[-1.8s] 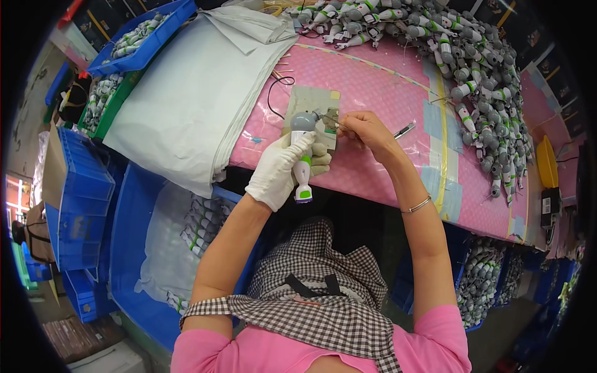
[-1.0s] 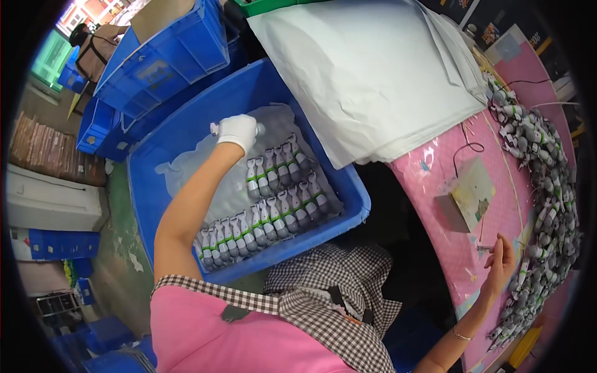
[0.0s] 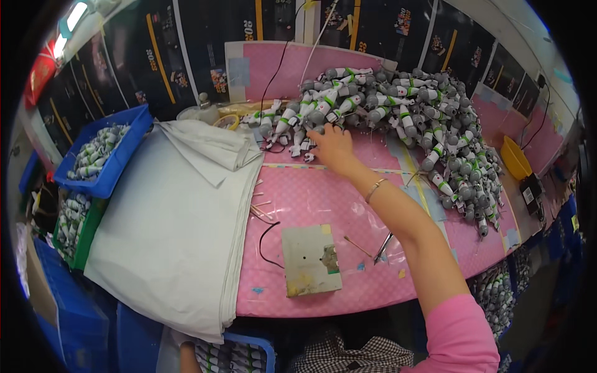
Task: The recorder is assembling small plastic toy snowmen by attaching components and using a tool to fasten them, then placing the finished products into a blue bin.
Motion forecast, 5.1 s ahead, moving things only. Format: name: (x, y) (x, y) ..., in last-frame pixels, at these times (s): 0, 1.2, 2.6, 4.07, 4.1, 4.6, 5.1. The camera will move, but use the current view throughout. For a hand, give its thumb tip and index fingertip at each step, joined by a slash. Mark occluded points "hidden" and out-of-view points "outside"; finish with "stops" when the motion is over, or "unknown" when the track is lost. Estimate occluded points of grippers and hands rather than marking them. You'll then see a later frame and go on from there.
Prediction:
white and grey toy snowman with green band: (313, 142) (325, 299) (321, 300) (212, 350) (198, 350) (181, 316) hidden
white and grey toy snowman with green band: hidden (343, 166) (343, 166) hidden hidden hidden (328, 146)
left hand: (191, 321)/(180, 313) (289, 280)/(306, 258) (321, 286)/(324, 280) (220, 351)/(217, 341) (209, 355)/(200, 345) (184, 315)/(182, 309) (180, 333)/(169, 322)
right hand: (318, 143)/(311, 125) (375, 316)/(343, 294) (338, 252)/(338, 247) (335, 286)/(318, 267) (336, 287)/(317, 267) (418, 216)/(412, 205) (340, 162)/(330, 147)

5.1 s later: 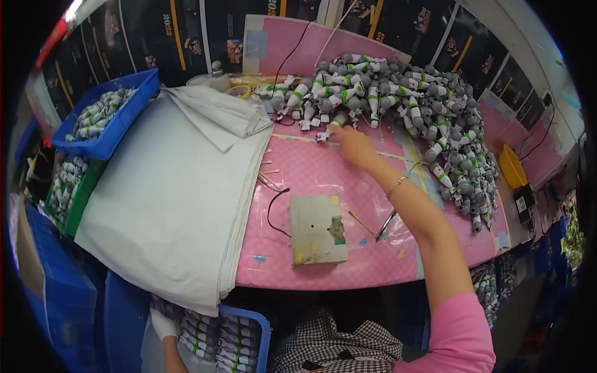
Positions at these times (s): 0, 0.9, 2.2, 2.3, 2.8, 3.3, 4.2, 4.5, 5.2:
white and grey toy snowman with green band: (333, 126) (338, 251) (333, 300) (325, 285) (322, 269) (220, 327) (162, 339) (64, 114) hidden
left hand: (167, 308)/(157, 297) (314, 231)/(319, 209) (344, 289)/(337, 283) (333, 272)/(329, 265) (322, 251)/(325, 244) (207, 311)/(224, 305) (144, 324)/(153, 319) (45, 142)/(61, 135) (199, 227)/(193, 206)
right hand: (343, 143)/(335, 127) (379, 274)/(355, 256) (340, 226)/(336, 224) (338, 222)/(335, 226) (338, 220)/(340, 229) (362, 193)/(355, 184) (375, 195)/(371, 190) (394, 205)/(391, 202) (361, 115)/(370, 110)

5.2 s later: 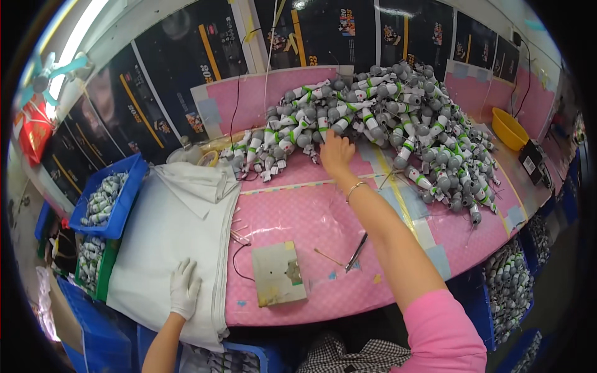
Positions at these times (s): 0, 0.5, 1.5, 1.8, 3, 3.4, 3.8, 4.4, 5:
white and grey toy snowman with green band: hidden (333, 149) (285, 297) (280, 320) (285, 316) (278, 320) (188, 369) hidden hidden
left hand: (198, 281)/(191, 264) (197, 278)/(191, 263) (250, 281)/(259, 266) (249, 296)/(279, 283) (276, 296)/(289, 290) (275, 299)/(286, 292) (199, 363)/(190, 357) outside outside
right hand: (324, 144)/(330, 136) (324, 152)/(329, 148) (343, 298)/(314, 294) (315, 341)/(304, 335) (303, 260)/(307, 270) (303, 257)/(306, 265) (359, 211)/(352, 201) (409, 205)/(402, 201) (388, 162)/(398, 148)

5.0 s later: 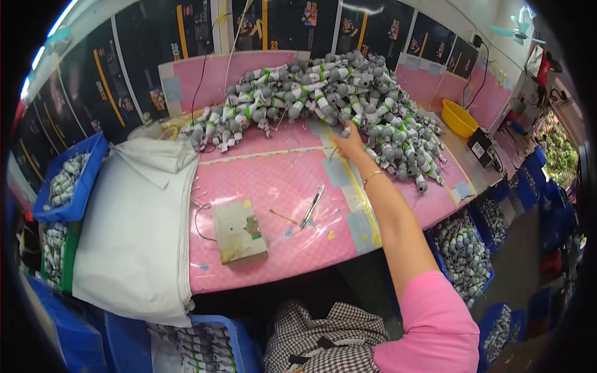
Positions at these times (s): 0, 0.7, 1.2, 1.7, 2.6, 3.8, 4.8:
white and grey toy snowman with green band: (350, 128) (266, 202) (234, 245) (242, 275) (248, 274) (162, 356) outside
left hand: outside/(192, 369) (271, 215)/(257, 191) (205, 239)/(212, 228) (206, 255)/(237, 244) (249, 258)/(255, 257) (173, 357)/(172, 357) outside
right hand: (330, 139)/(340, 127) (297, 180)/(271, 183) (283, 251)/(255, 239) (268, 238)/(261, 237) (261, 226)/(260, 223) (297, 178)/(291, 168) (363, 138)/(369, 132)

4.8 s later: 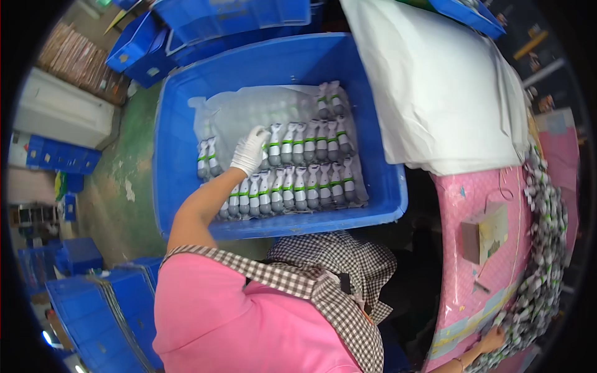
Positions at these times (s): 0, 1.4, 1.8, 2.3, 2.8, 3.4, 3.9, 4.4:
white and grey toy snowman with green band: hidden (491, 241) (451, 255) (457, 250) (467, 242) (468, 244) (399, 153) (238, 148)
left hand: (260, 145)/(267, 137) (502, 211)/(504, 234) (472, 230)/(464, 255) (470, 257)/(463, 253) (485, 239)/(476, 245) (485, 240)/(480, 245) (415, 169)/(409, 151) (238, 161)/(244, 159)
right hand: (498, 321)/(499, 326) (454, 273)/(476, 261) (499, 263)/(495, 251) (484, 254)/(483, 250) (481, 249)/(479, 250) (484, 251)/(480, 252) (500, 260)/(507, 250) (503, 294)/(505, 288)

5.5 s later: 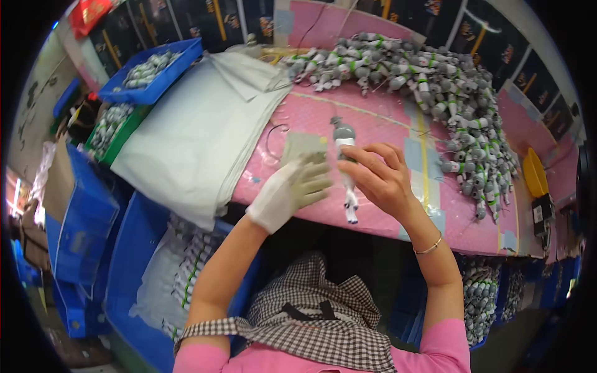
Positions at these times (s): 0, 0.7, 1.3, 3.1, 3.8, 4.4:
white and grey toy snowman with green band: (346, 166) (299, 174) (300, 227) (173, 240) hidden hidden
left hand: (296, 162)/(314, 159) (274, 153)/(300, 146) (280, 194)/(314, 204) (187, 241)/(178, 229) (190, 324)/(190, 316) (165, 255)/(158, 244)
right hand: (367, 165)/(353, 153) (319, 224)/(321, 201) (349, 159)/(342, 153) (363, 152)/(357, 136) (426, 160)/(424, 158) (447, 170)/(447, 165)

